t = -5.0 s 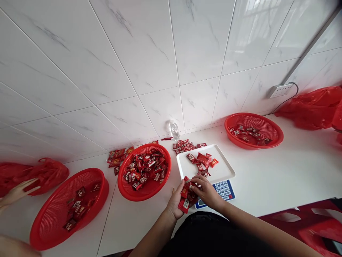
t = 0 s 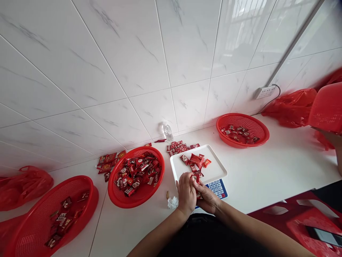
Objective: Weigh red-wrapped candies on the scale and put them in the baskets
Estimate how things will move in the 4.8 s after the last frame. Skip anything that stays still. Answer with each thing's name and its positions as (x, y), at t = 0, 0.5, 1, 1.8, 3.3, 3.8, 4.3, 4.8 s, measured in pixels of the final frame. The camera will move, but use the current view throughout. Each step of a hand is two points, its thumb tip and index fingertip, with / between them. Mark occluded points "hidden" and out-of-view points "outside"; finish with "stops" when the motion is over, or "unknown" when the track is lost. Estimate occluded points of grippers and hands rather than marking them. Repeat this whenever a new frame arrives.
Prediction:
bunch of red-wrapped candies: (196, 182) (215, 193) (220, 189) (227, 194) (218, 203) (199, 213) (192, 215) (198, 207)
handful of red candy packets: (196, 161) (196, 161) (196, 161) (200, 164) (171, 183) (97, 218) (54, 221) hidden
left hand: (192, 180)/(194, 174) (185, 168)/(189, 159) (184, 164)/(185, 164) (198, 165)/(203, 155) (166, 176)/(167, 176) (88, 217)/(90, 214) (49, 225)/(55, 220) (158, 174)/(159, 173)
right hand: (194, 182)/(189, 179) (213, 188)/(210, 188) (219, 185)/(216, 184) (229, 196)/(217, 188) (217, 202)/(209, 201) (197, 211)/(192, 209) (190, 213)/(185, 208) (197, 208)/(192, 201)

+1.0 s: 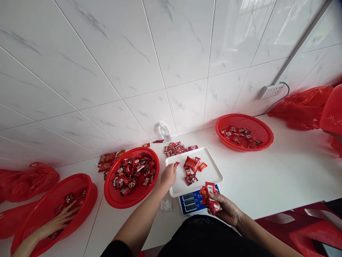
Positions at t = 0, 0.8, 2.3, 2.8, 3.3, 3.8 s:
bunch of red-wrapped candies: (211, 198) (216, 205) (206, 214) (185, 222) (179, 223) (185, 216)
handful of red candy packets: (191, 166) (194, 168) (161, 188) (91, 217) (53, 218) hidden
left hand: (177, 168)/(178, 168) (192, 169)/(198, 159) (156, 180)/(158, 181) (83, 217)/(85, 213) (48, 221)/(54, 217) (149, 178)/(150, 176)
right hand: (210, 194)/(207, 192) (217, 209)/(207, 197) (204, 213)/(198, 210) (183, 221)/(180, 217) (176, 222)/(174, 215) (184, 217)/(180, 209)

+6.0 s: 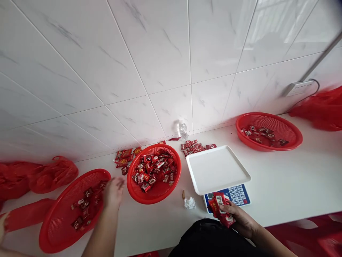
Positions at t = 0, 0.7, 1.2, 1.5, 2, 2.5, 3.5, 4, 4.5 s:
bunch of red-wrapped candies: (222, 208) (219, 175) (227, 170) (228, 167) (232, 168) (237, 173) (235, 164) (245, 183) (241, 185)
right hand: (220, 205)/(216, 202) (219, 170)/(215, 167) (225, 163)/(228, 162) (227, 160)/(230, 160) (232, 160)/(234, 160) (237, 165)/(238, 166) (237, 160)/(237, 160) (246, 177)/(243, 176) (243, 178)/(239, 177)

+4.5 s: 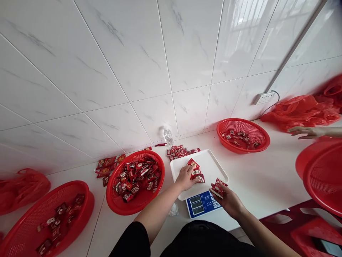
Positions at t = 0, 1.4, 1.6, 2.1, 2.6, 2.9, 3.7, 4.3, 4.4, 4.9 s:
bunch of red-wrapped candies: (218, 189) (177, 205) (178, 206) (185, 210) (183, 207) (180, 205) (181, 209) (182, 204) (183, 201) (180, 204)
left hand: (199, 180)/(195, 166) (175, 198)/(178, 196) (176, 198)/(180, 196) (185, 204)/(183, 205) (183, 201)/(184, 199) (177, 197)/(179, 198) (178, 201)/(180, 202) (180, 201)/(181, 200) (182, 198)/(182, 197) (178, 201)/(179, 201)
right hand: (219, 182)/(217, 181) (193, 188)/(190, 182) (186, 200)/(185, 202) (186, 208)/(189, 214) (186, 204)/(187, 208) (194, 184)/(191, 172) (188, 187)/(184, 171) (194, 189)/(191, 181) (195, 192)/(192, 183) (192, 184)/(189, 179)

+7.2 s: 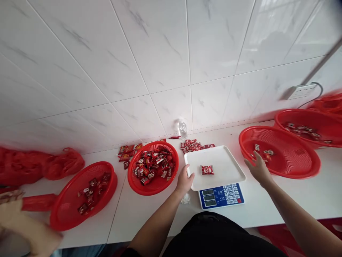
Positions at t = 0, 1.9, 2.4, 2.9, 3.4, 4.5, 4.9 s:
handful of red and white candies: hidden (162, 177) (180, 168) (199, 172) stops
left hand: (193, 173)/(189, 164) (164, 181)/(164, 178) (181, 168)/(181, 166) (196, 167)/(194, 162) (198, 173)/(199, 162) (160, 180)/(158, 179) (164, 183)/(164, 182)
right hand: (245, 159)/(254, 151) (224, 182)/(222, 173) (223, 182)/(221, 172) (225, 184)/(222, 175) (210, 184)/(205, 173) (216, 186)/(214, 176) (216, 188)/(213, 179)

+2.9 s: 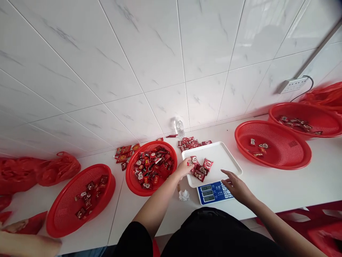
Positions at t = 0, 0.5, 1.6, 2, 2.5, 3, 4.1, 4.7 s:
orange-red wrapped candy: hidden hidden hidden hidden (186, 167) (200, 168) stops
left hand: (194, 165)/(192, 160) (196, 171)/(197, 159) (159, 180)/(157, 178) (164, 182)/(163, 181) (185, 168)/(185, 167) (168, 171)/(168, 169) (160, 178)/(153, 171) unknown
right hand: (224, 180)/(220, 171) (209, 181)/(203, 170) (215, 182)/(212, 173) (214, 185)/(211, 176) (214, 186)/(210, 176) (216, 187)/(212, 178) (215, 191)/(211, 182) (214, 188)/(209, 178)

